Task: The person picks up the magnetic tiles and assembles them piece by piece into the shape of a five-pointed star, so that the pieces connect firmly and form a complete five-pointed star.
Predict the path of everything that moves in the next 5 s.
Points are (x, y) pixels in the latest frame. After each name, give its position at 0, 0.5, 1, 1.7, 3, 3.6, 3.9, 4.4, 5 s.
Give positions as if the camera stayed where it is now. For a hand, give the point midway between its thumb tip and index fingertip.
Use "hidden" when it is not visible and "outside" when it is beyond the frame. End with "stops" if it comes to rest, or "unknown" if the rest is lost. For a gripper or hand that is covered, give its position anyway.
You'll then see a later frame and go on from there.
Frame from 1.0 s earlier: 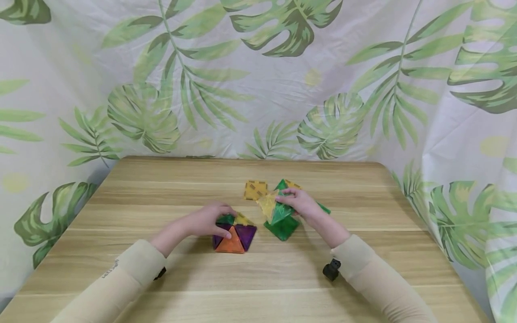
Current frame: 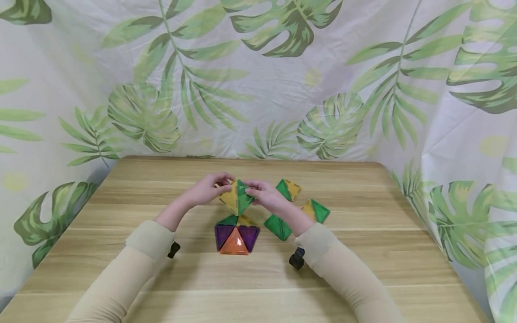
multicolored pentagonal tile base: (237, 234) (237, 234) (237, 234) (237, 236) (244, 239) (258, 243) (267, 241) stops
yellow and green tile pyramid: (238, 197) (228, 206) (227, 211) (227, 213) (229, 219) (240, 228) (247, 230) stops
green tile pyramid: (279, 227) (279, 227) (279, 227) (279, 227) (287, 224) (291, 214) (288, 202) (273, 201) (267, 203)
left hand: (225, 183) (215, 192) (213, 201) (214, 201) (214, 210) (222, 220) (228, 224) (244, 191) (253, 192)
right hand: (235, 186) (224, 194) (221, 201) (254, 208) (278, 224) (285, 208) (282, 196) (271, 192) (264, 191)

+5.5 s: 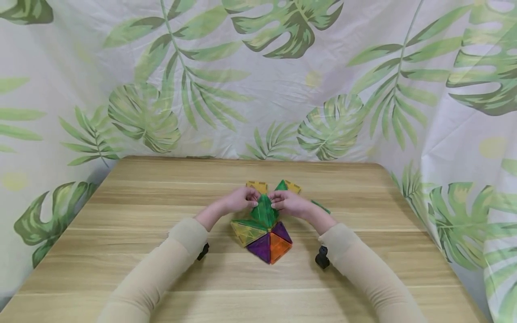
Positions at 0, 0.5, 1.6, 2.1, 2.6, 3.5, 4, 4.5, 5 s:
multicolored pentagonal tile base: (270, 242) (270, 242) (269, 241) (269, 237) (268, 230) (279, 234) stops
yellow and green tile pyramid: (247, 232) (247, 232) (247, 233) (246, 237) (250, 239) (265, 247) stops
green tile pyramid: (264, 213) (264, 215) (263, 215) (255, 215) (249, 218) (255, 230) stops
yellow and green tile pyramid: (321, 208) (321, 208) (316, 214) (317, 215) (318, 216) (306, 203) (283, 201) (267, 201) (267, 208)
left hand: (249, 202) (249, 203) (251, 206) (242, 208) (233, 209) (235, 219) (248, 192) (253, 190) (253, 200)
right hand: (260, 202) (267, 198) (306, 210) (305, 211) (308, 211) (301, 190) (278, 187) (264, 188) (262, 196)

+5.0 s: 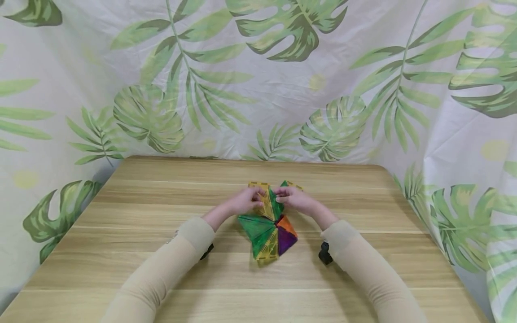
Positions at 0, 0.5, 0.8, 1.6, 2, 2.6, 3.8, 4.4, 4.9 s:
multicolored pentagonal tile base: (283, 235) (283, 235) (283, 235) (282, 234) (281, 233) (281, 231) (282, 225) stops
yellow and green tile pyramid: (268, 248) (268, 248) (268, 248) (269, 249) (271, 250) (279, 252) (290, 244) stops
green tile pyramid: (256, 230) (256, 230) (256, 230) (255, 232) (253, 236) (255, 241) (265, 244) stops
yellow and green tile pyramid: (271, 205) (272, 209) (271, 209) (267, 209) (261, 210) (257, 215) (255, 224) stops
yellow and green tile pyramid: (291, 186) (291, 186) (288, 191) (292, 192) (300, 197) (308, 200) (300, 193) (282, 192) (277, 197)
left hand: (255, 200) (255, 203) (256, 201) (254, 204) (248, 204) (242, 210) (243, 221) (261, 187) (260, 191)
right hand: (264, 196) (268, 194) (278, 187) (282, 191) (290, 194) (299, 194) (296, 182) (277, 181) (274, 185)

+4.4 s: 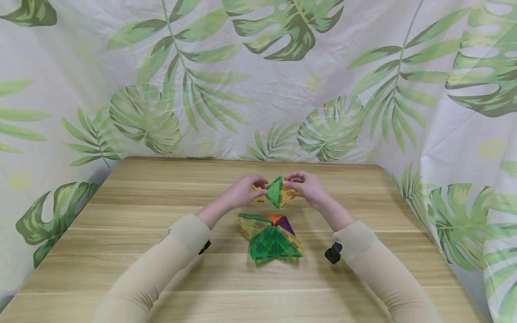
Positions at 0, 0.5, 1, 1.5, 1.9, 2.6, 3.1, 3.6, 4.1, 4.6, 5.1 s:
multicolored pentagonal tile base: (279, 225) (279, 225) (279, 225) (279, 225) (279, 225) (283, 224) (279, 219) (277, 217) (276, 216) (271, 215) (270, 215)
yellow and green tile pyramid: (289, 244) (289, 244) (289, 244) (289, 244) (289, 244) (289, 243) (289, 237) (290, 234) (289, 233) (289, 225) (289, 225)
green tile pyramid: (264, 244) (264, 244) (264, 244) (264, 244) (264, 244) (264, 244) (265, 244) (269, 244) (269, 244) (275, 242) (276, 242)
yellow and green tile pyramid: (253, 225) (253, 225) (253, 225) (253, 225) (253, 225) (253, 227) (251, 229) (248, 232) (248, 233) (249, 237) (251, 238)
yellow and green tile pyramid: (279, 192) (275, 198) (270, 205) (268, 209) (268, 209) (267, 209) (260, 208) (256, 209) (255, 211) (250, 216) (250, 218)
yellow tile pyramid: (259, 194) (259, 194) (259, 194) (259, 194) (259, 194) (258, 190) (278, 192) (289, 195) (289, 195) (298, 198) (298, 198)
left hand: (258, 187) (258, 191) (254, 199) (251, 207) (249, 203) (242, 222) (239, 225) (240, 213) (244, 201) (237, 205) (240, 214)
right hand: (275, 181) (272, 185) (266, 193) (264, 199) (266, 191) (266, 193) (285, 197) (292, 197) (283, 198) (289, 201) (287, 198)

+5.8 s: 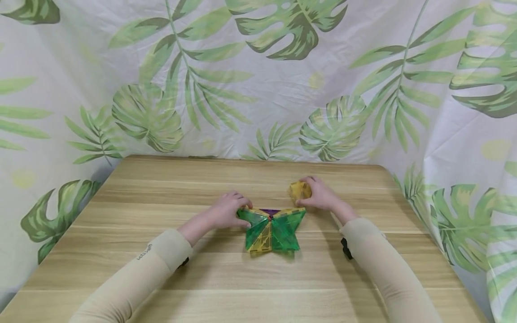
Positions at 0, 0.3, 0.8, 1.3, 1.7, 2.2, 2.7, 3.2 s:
yellow tile pyramid: (300, 190) (296, 183) (277, 188) (272, 188) (271, 190) (271, 199) (269, 203) (269, 203)
left hand: (243, 216) (246, 200) (256, 182) (253, 184) (255, 185) (253, 195) (248, 197) (232, 207)
right hand: (288, 190) (283, 183) (264, 188) (266, 176) (267, 179) (265, 190) (272, 188) (290, 204)

